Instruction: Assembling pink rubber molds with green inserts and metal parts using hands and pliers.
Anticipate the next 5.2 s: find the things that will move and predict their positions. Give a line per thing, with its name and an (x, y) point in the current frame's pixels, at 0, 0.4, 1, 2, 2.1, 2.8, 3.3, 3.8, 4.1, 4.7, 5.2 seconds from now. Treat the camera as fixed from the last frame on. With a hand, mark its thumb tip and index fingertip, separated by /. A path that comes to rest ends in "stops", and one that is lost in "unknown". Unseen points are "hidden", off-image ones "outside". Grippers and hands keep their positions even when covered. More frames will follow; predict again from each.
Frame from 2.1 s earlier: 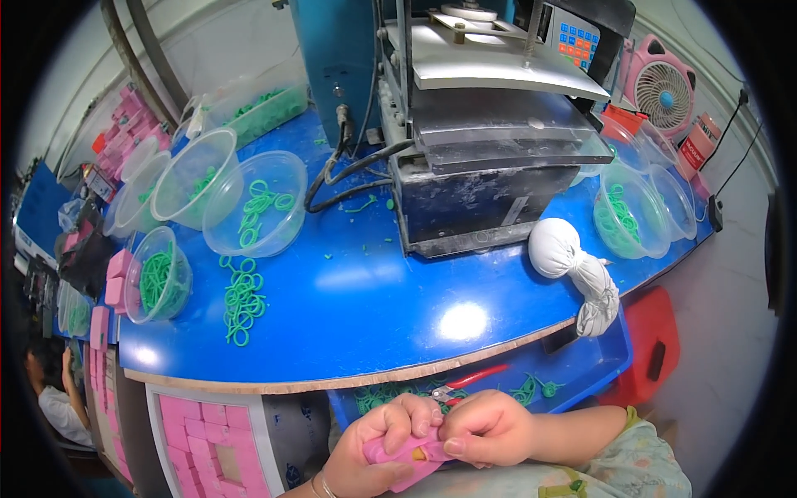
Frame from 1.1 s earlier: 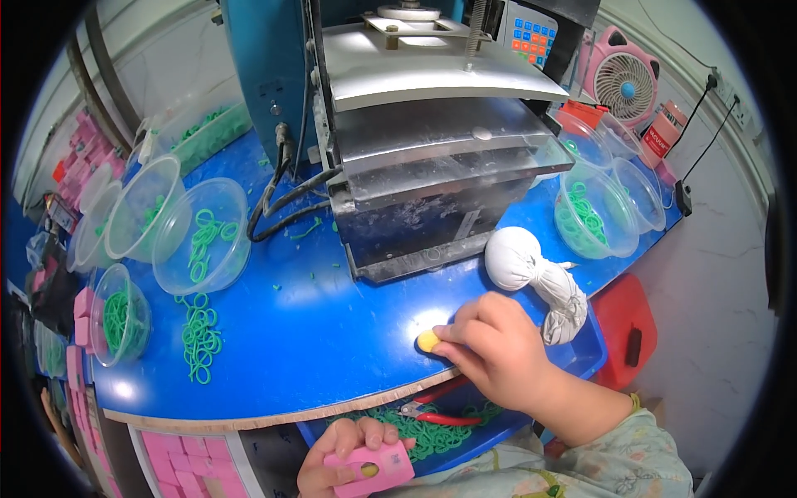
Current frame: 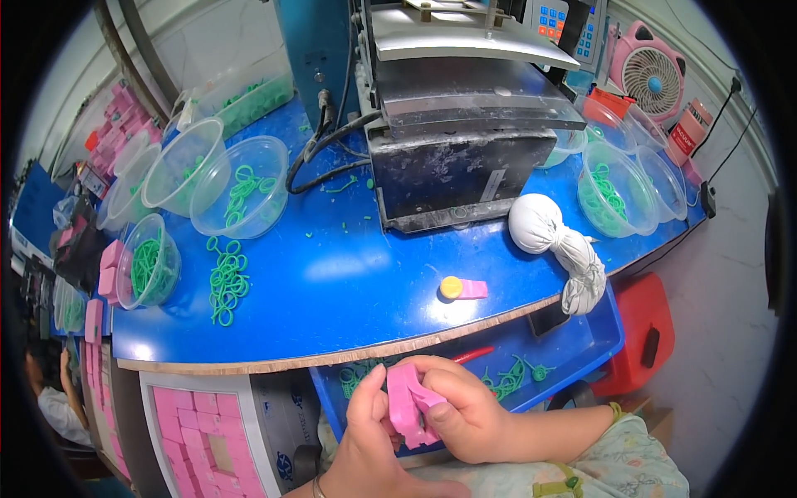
pink rubber mold with yellow cavity: (411, 405) (405, 406) (422, 404) (360, 427) (362, 427) (349, 406) (374, 463) (383, 460) (389, 470) (387, 461) (357, 454)
green ring: hidden hidden (418, 417) (366, 420) (368, 420) (390, 423) (407, 424) (388, 421) (385, 416) (382, 409) (382, 418)
left hand: (465, 485)/(377, 369) (432, 430)/(371, 366) (437, 421)/(396, 372) (283, 369)/(335, 354) (288, 370)/(343, 355) (341, 444)/(318, 368) (371, 438)/(359, 411) (381, 431)/(375, 421) (374, 424)/(375, 421) (371, 417)/(373, 406) (362, 430)/(367, 412)
right hand: (416, 417)/(403, 393) (418, 445)/(411, 399) (476, 377)/(430, 400) (406, 404)/(397, 394) (404, 406)/(395, 392) (395, 436)/(387, 409) (408, 440)/(392, 390) (418, 415)/(406, 398) (420, 408)/(405, 389) (419, 408)/(408, 387) (418, 428)/(403, 414)

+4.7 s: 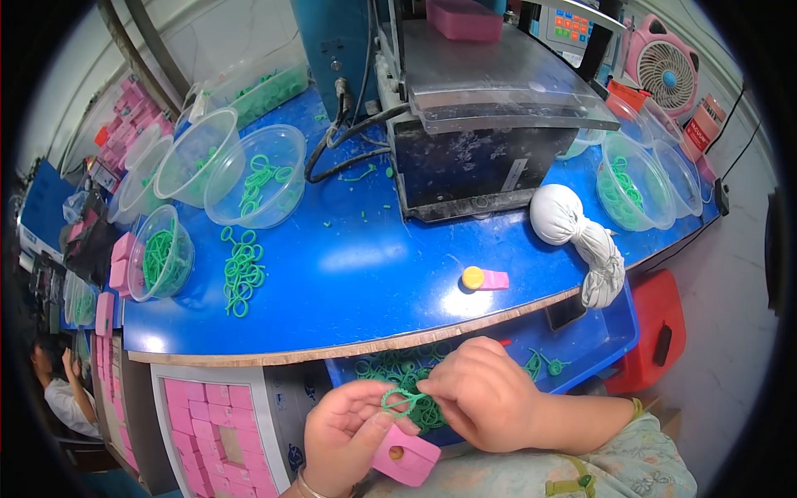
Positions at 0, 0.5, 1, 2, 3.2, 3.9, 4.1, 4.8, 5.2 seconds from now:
pink rubber mold with yellow cavity: (403, 456) (373, 448) (374, 446) (378, 442) (394, 461) (401, 457) (401, 459) (413, 448) (402, 440)
green ring: (400, 402) (399, 411) (403, 415) (402, 416) (366, 410) (387, 419) (391, 420) (426, 419) (651, 119)
red-handled pliers: (503, 344) (503, 344) (503, 344) (503, 344) (461, 366) (444, 400) (449, 408) (465, 374) (465, 374)
left hand: (388, 410)/(390, 399) (378, 423)/(384, 405) (382, 414)/(389, 403) (400, 432)/(396, 402) (375, 411)/(370, 396) (399, 420)/(397, 406) (401, 424)/(399, 407) (436, 445)/(429, 417) outside/(382, 463)
right hand: (437, 401)/(427, 380) (435, 421)/(421, 407) (437, 429)/(423, 411) (441, 420)/(424, 409) (470, 395)/(482, 381) (451, 425)/(469, 409) (450, 422)/(471, 409) (451, 423)/(454, 405) (664, 121)/(664, 131)

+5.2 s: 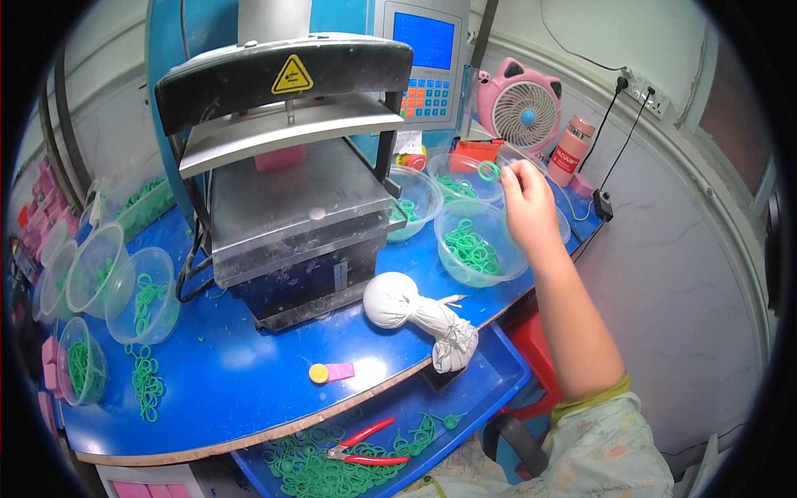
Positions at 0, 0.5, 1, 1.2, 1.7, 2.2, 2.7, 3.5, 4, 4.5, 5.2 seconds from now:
pink rubber mold with yellow cavity: outside outside outside (282, 493) outside (316, 495) (312, 485) outside (332, 497) outside outside
pink mold insert with round yellow end: (329, 372) (329, 372) (329, 372) (329, 372) (329, 372) (329, 372) (308, 482) hidden hidden hidden hidden
white cloth powder pouch: (417, 312) (417, 312) (386, 302) (432, 304) (310, 479) (388, 321) stops
left hand: outside outside/(277, 476) (225, 493)/(260, 479) (235, 463)/(279, 471) (250, 443)/(310, 439) (315, 494)/(301, 466) (306, 487)/(298, 474) outside/(335, 485) outside/(325, 486) outside/(327, 489) outside/(331, 487)
right hand: (503, 170)/(506, 178) (343, 490)/(313, 471) (410, 336)/(407, 291) (445, 338)/(440, 303) (361, 466)/(332, 469) (351, 377)/(338, 351) (354, 485)/(328, 468) outside/(347, 479) (308, 479)/(332, 467) (312, 495)/(333, 474) (313, 447)/(328, 480)

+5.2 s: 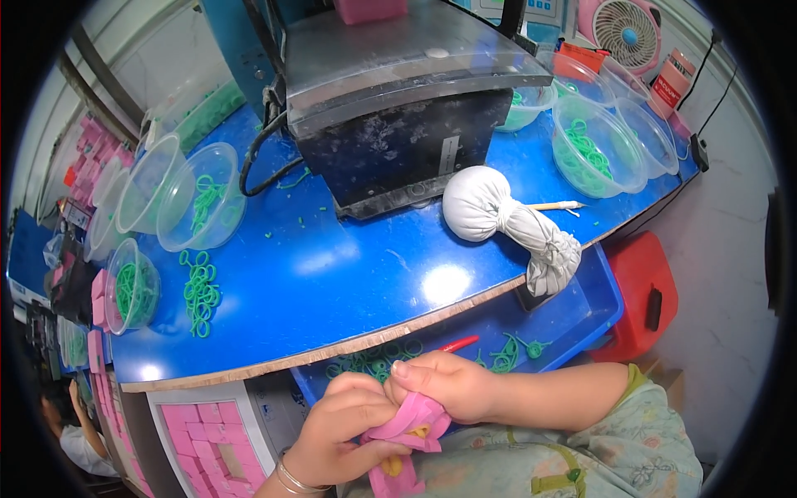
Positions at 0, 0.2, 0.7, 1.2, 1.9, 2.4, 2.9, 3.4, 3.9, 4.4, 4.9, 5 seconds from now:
pink rubber mold with yellow cavity: (405, 441) (404, 451) (407, 430) (404, 431) (400, 438) (386, 424) (376, 421) (389, 423) (309, 309) (231, 355) (295, 263) (319, 295)
pink rubber mold block: (371, 10) (371, 10) (371, 10) (371, 10) (371, 10) (371, 10) (371, 10) (371, 10) (388, 89) (408, 189) (346, 236) (335, 245)
clear acrylic plate: (405, 54) (405, 54) (405, 54) (405, 54) (405, 54) (405, 54) (405, 54) (405, 54) (405, 54) (444, 290) (402, 396) (404, 382)
left hand: (404, 447)/(403, 418) (419, 459)/(420, 425) (398, 433)/(377, 397) (396, 425)/(391, 406) (397, 434)/(377, 405) (387, 419)/(388, 382) (398, 445)/(363, 386) (396, 453)/(390, 384) (340, 366)/(313, 295) (306, 383)/(199, 301) (338, 302)/(270, 233) (362, 341)/(292, 283)
right hand: (394, 368)/(403, 410) (410, 412)/(418, 407) (405, 433)/(391, 403) (409, 428)/(399, 402) (409, 430)/(397, 399) (397, 421)/(390, 391) (397, 437)/(412, 405) (393, 440)/(374, 400) (495, 105)/(421, 140) (540, 370)/(443, 297) (490, 448)/(421, 410) (479, 443)/(415, 402)

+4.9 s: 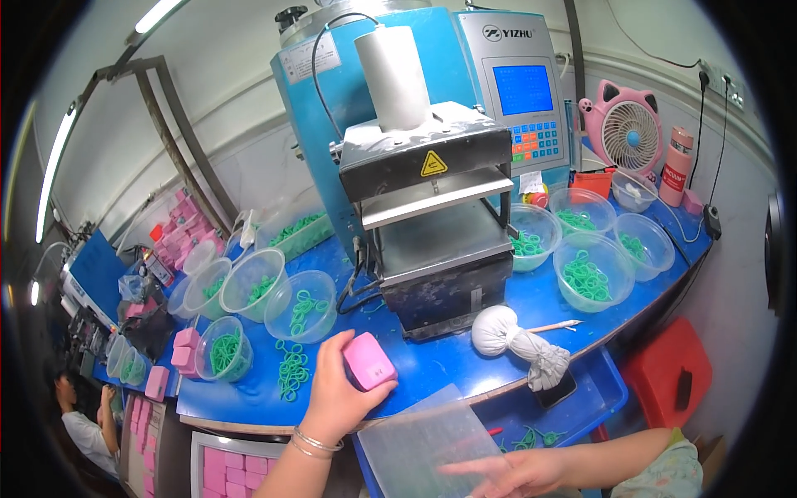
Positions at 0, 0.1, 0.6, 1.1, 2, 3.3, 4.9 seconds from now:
pink rubber mold with yellow cavity: (370, 361) (385, 381) (425, 447) (456, 261) hidden hidden hidden
pink rubber mold block: (406, 347) (399, 352) (368, 371) stops
clear acrylic plate: (430, 451) (433, 443) (453, 444) (479, 341) (444, 256) stops
left hand: (395, 390)/(355, 340) (408, 414)/(369, 371) (437, 472)/(426, 450) outside/(327, 496) outside outside outside
right hand: (489, 493)/(444, 469) (481, 490)/(441, 464) (470, 494)/(443, 478) (556, 367)/(483, 338) (511, 236)/(497, 280) (576, 479)/(595, 460) (580, 407)/(580, 385)

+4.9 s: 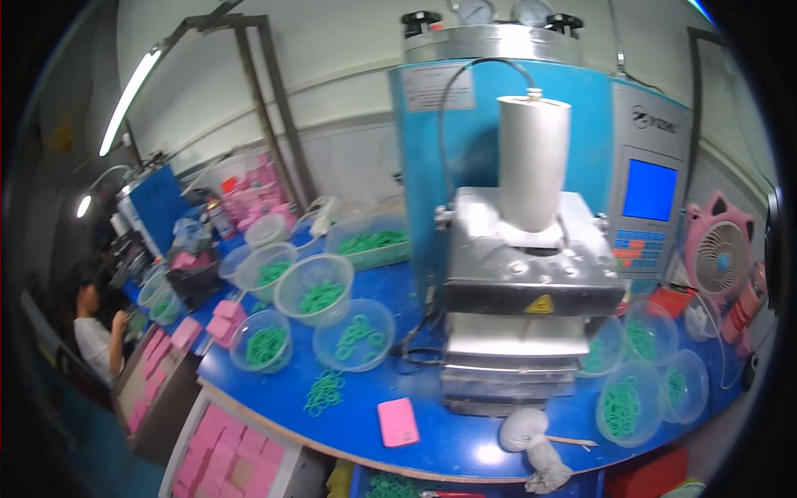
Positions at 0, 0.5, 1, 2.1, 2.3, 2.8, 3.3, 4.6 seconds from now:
right hand: (556, 497)/(567, 477) (570, 479)/(575, 457) (592, 475)/(587, 456) (590, 476)/(589, 456) (586, 473)/(585, 453) (577, 479)/(579, 459) (561, 493)/(567, 472) outside

